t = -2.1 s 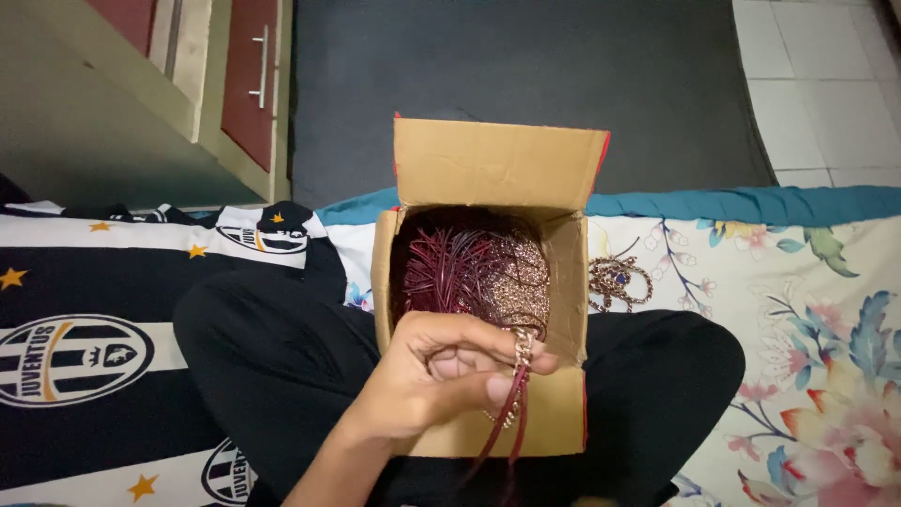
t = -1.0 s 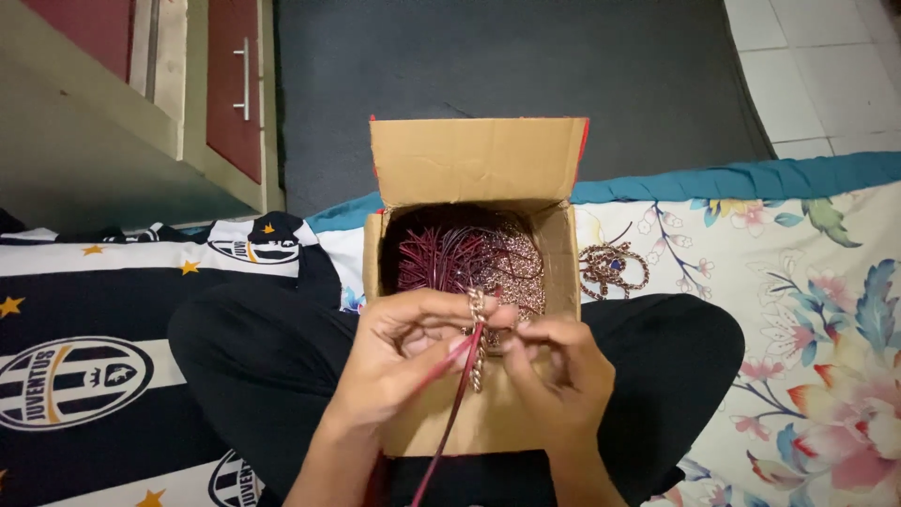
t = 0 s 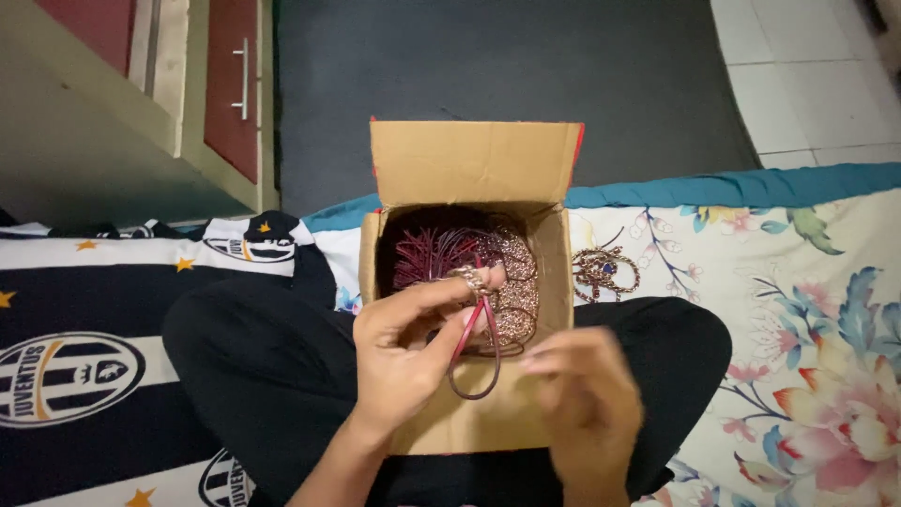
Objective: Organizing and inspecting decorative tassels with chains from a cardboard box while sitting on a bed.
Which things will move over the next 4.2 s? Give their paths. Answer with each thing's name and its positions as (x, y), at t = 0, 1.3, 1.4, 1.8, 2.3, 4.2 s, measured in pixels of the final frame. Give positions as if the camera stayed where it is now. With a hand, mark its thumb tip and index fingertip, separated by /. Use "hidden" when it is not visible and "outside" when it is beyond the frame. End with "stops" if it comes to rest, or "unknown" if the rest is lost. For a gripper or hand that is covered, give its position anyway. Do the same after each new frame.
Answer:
gold metal chain: (474, 286) (476, 278) (473, 279) (471, 292) (442, 294) (469, 290)
maroon cord: (473, 345) (496, 335) (483, 336) (460, 321) (447, 298) (528, 349)
left hand: (474, 308)/(477, 295) (483, 303)/(482, 277) (478, 308)/(480, 277) (473, 306)/(473, 271) (448, 317)/(444, 275) (479, 335)/(470, 271)
right hand: (548, 375)/(533, 364) (519, 391)/(534, 355) (539, 354)/(537, 337) (489, 290)/(499, 281) (503, 281)/(497, 268) (585, 357)/(581, 354)

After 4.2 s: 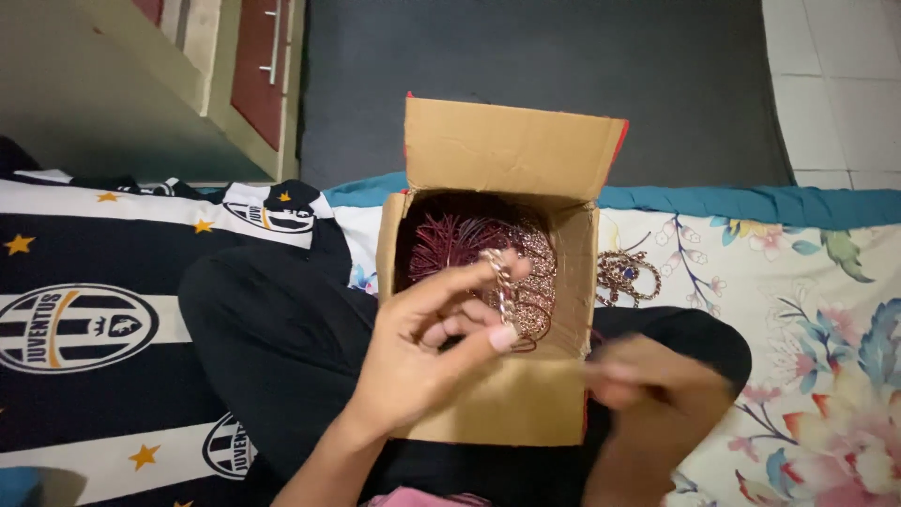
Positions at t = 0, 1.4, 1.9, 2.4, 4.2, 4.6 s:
gold metal chain: (503, 287) (523, 299) (490, 258) (420, 205) (488, 255) (516, 273)
maroon cord: (549, 352) (536, 311) (550, 310) (596, 350) (622, 367) (579, 335)
left hand: (509, 335)/(506, 268) (527, 349)/(526, 287) (495, 295)/(491, 243) (434, 231)/(412, 184) (494, 290)/(488, 224) (517, 313)/(513, 247)
right hand: (609, 367)/(604, 363) (539, 332)/(545, 310) (602, 347)/(647, 359) (847, 468)/(827, 458) (677, 395)/(674, 384) (569, 334)/(596, 338)

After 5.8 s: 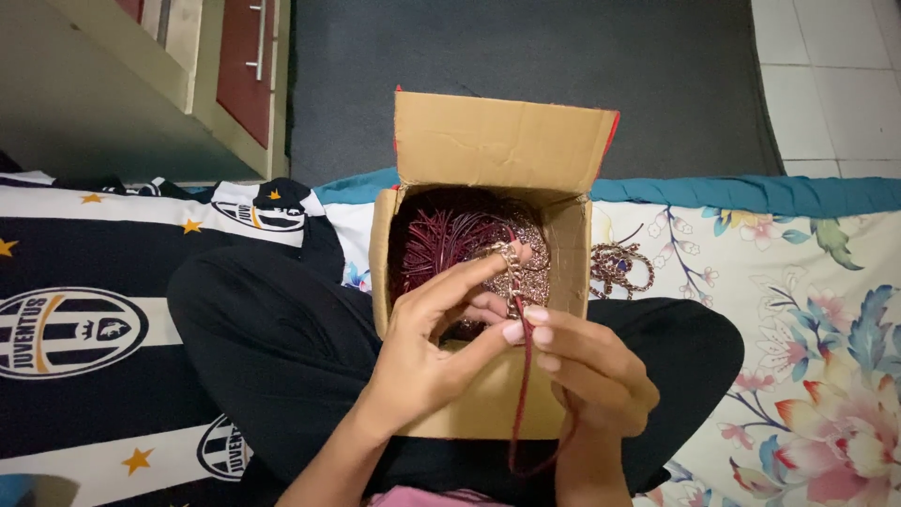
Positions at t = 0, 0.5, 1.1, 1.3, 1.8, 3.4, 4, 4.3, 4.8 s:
gold metal chain: (514, 279) (516, 286) (497, 283) (490, 287) (489, 286) (498, 273) (408, 200) (458, 245) (480, 279)
maroon cord: (528, 352) (520, 346) (499, 345) (498, 325) (497, 310) (523, 298) (517, 344) (491, 306) (483, 357)
left hand: (519, 326)/(517, 256) (513, 331)/(515, 268) (499, 338)/(498, 267) (499, 343)/(491, 269) (499, 343)/(486, 267) (504, 317)/(497, 242) (422, 227)/(384, 159) (467, 282)/(447, 197) (465, 302)/(477, 250)
right hand: (544, 367)/(546, 355) (527, 312)/(527, 295) (510, 278)/(506, 277) (506, 292)/(500, 276) (506, 315)/(494, 302) (525, 326)/(523, 325) outside/(578, 505) (532, 357)/(509, 305) (487, 296)/(477, 288)

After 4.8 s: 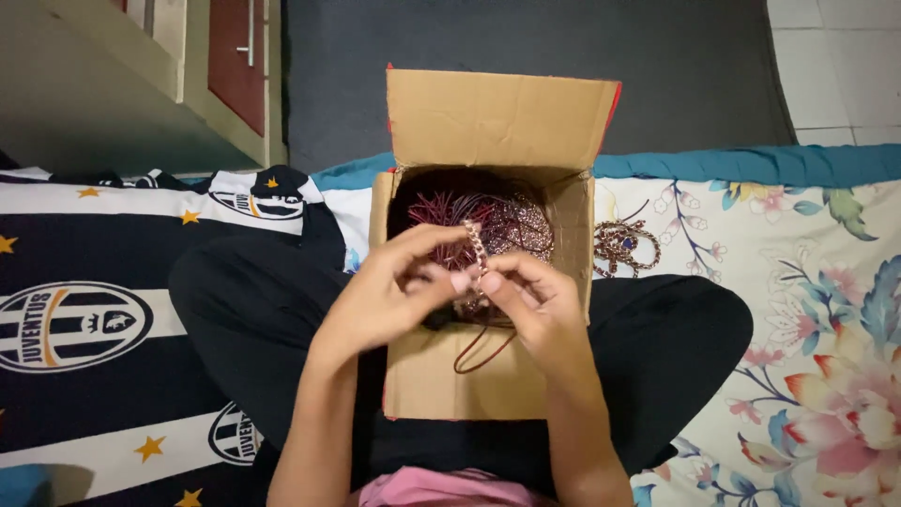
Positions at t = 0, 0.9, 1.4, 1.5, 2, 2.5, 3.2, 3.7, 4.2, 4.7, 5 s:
gold metal chain: (477, 259) (481, 271) (483, 271) (488, 281) (485, 293) (497, 298) (497, 282) (494, 287) (481, 257) (448, 214) (432, 200)
maroon cord: (483, 338) (493, 351) (496, 355) (494, 345) (504, 345) (514, 350) (521, 355) (521, 346) (518, 326) (532, 288) (540, 307)
left hand: (463, 283)/(473, 229) (452, 255)/(453, 215) (472, 266)/(478, 240) (474, 272)/(474, 262) (480, 294)/(465, 286) (481, 287)/(463, 252) (484, 283)/(484, 247) (490, 294)/(501, 262) (483, 268)/(479, 220) (456, 222)/(439, 176) (437, 203)/(418, 162)
right hand: (485, 277)/(475, 269) (492, 310)/(485, 271) (493, 297)/(483, 272) (488, 298)/(486, 283) (498, 310)/(493, 303) (506, 323)/(508, 317) (505, 309)/(493, 266) (505, 297)/(516, 244) (502, 271)/(492, 273) (629, 400)/(617, 395) (647, 441)/(644, 444)

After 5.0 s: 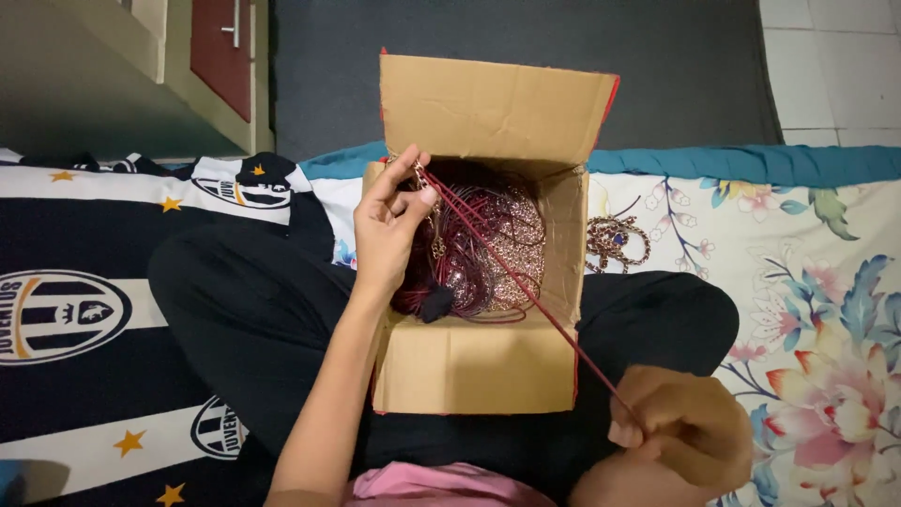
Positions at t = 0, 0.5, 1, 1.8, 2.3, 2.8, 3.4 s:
gold metal chain: (427, 190) (489, 254) (484, 233) (505, 255) (503, 268) (505, 276) (481, 267)
maroon cord: (535, 300) (525, 278) (527, 281) (626, 244) (581, 269) (423, 228) (488, 261)
left hand: (431, 192)/(412, 150) (494, 276)/(480, 240) (482, 266)/(500, 263) (509, 277)/(516, 243) (504, 277)/(514, 249) (512, 292)/(514, 249) (486, 301)/(482, 268)
right hand: (641, 435)/(638, 438) (518, 293)/(540, 285) outside (545, 289)/(541, 282) (517, 290)/(509, 281) (512, 275)/(520, 268) (499, 264)/(495, 258)

